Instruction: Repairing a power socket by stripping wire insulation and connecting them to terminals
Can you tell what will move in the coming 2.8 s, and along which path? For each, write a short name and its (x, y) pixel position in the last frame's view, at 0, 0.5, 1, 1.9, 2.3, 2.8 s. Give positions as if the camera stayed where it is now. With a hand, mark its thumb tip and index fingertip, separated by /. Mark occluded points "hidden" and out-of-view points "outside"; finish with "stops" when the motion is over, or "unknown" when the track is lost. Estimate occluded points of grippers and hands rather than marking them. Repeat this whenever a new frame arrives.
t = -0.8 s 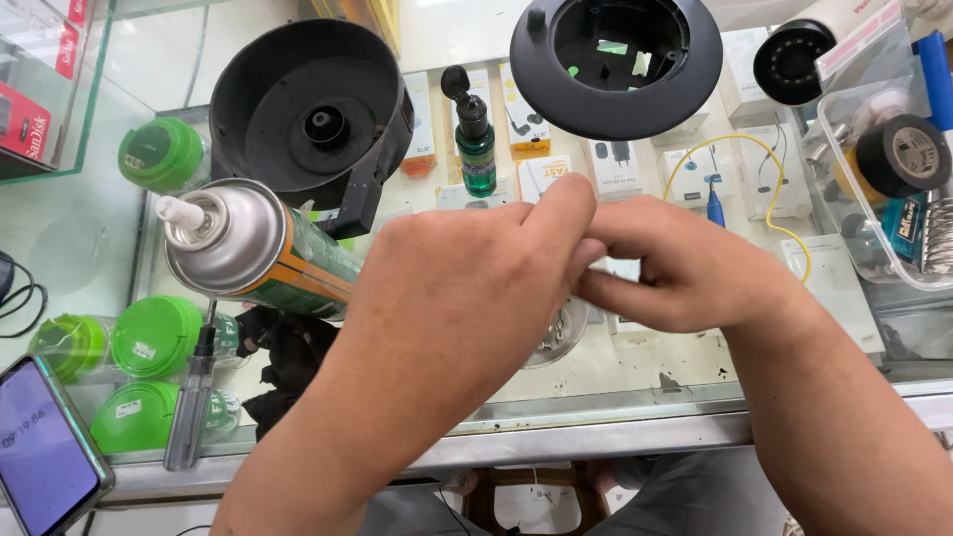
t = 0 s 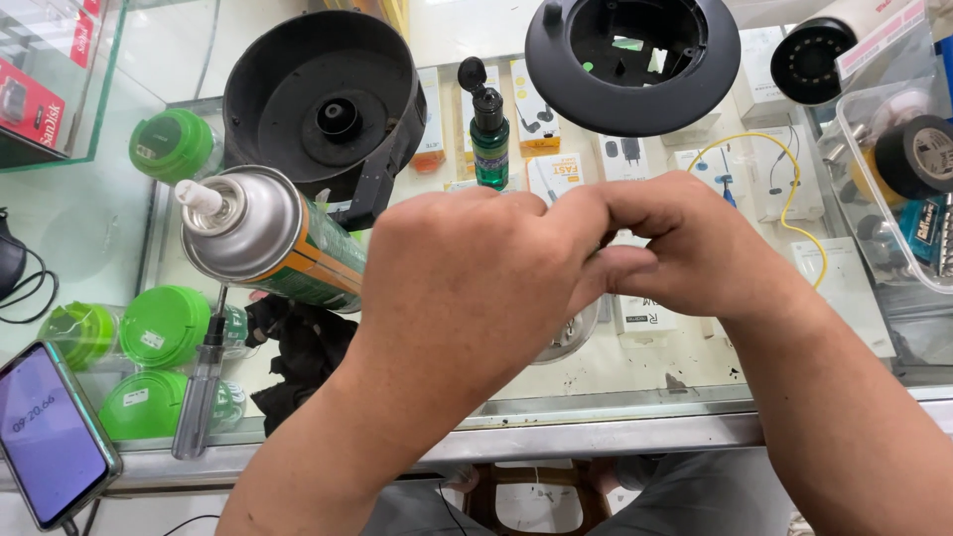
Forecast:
left hand: (635, 256)/(543, 260) (619, 259)/(522, 278) (625, 251)/(527, 263) (613, 266)/(559, 267) (572, 245)/(552, 241) (552, 263)/(558, 246)
right hand: (567, 262)/(576, 263) (576, 266)/(580, 272) (584, 263)/(607, 276) (595, 287)/(562, 279) (585, 263)/(573, 295) (587, 274)/(572, 298)

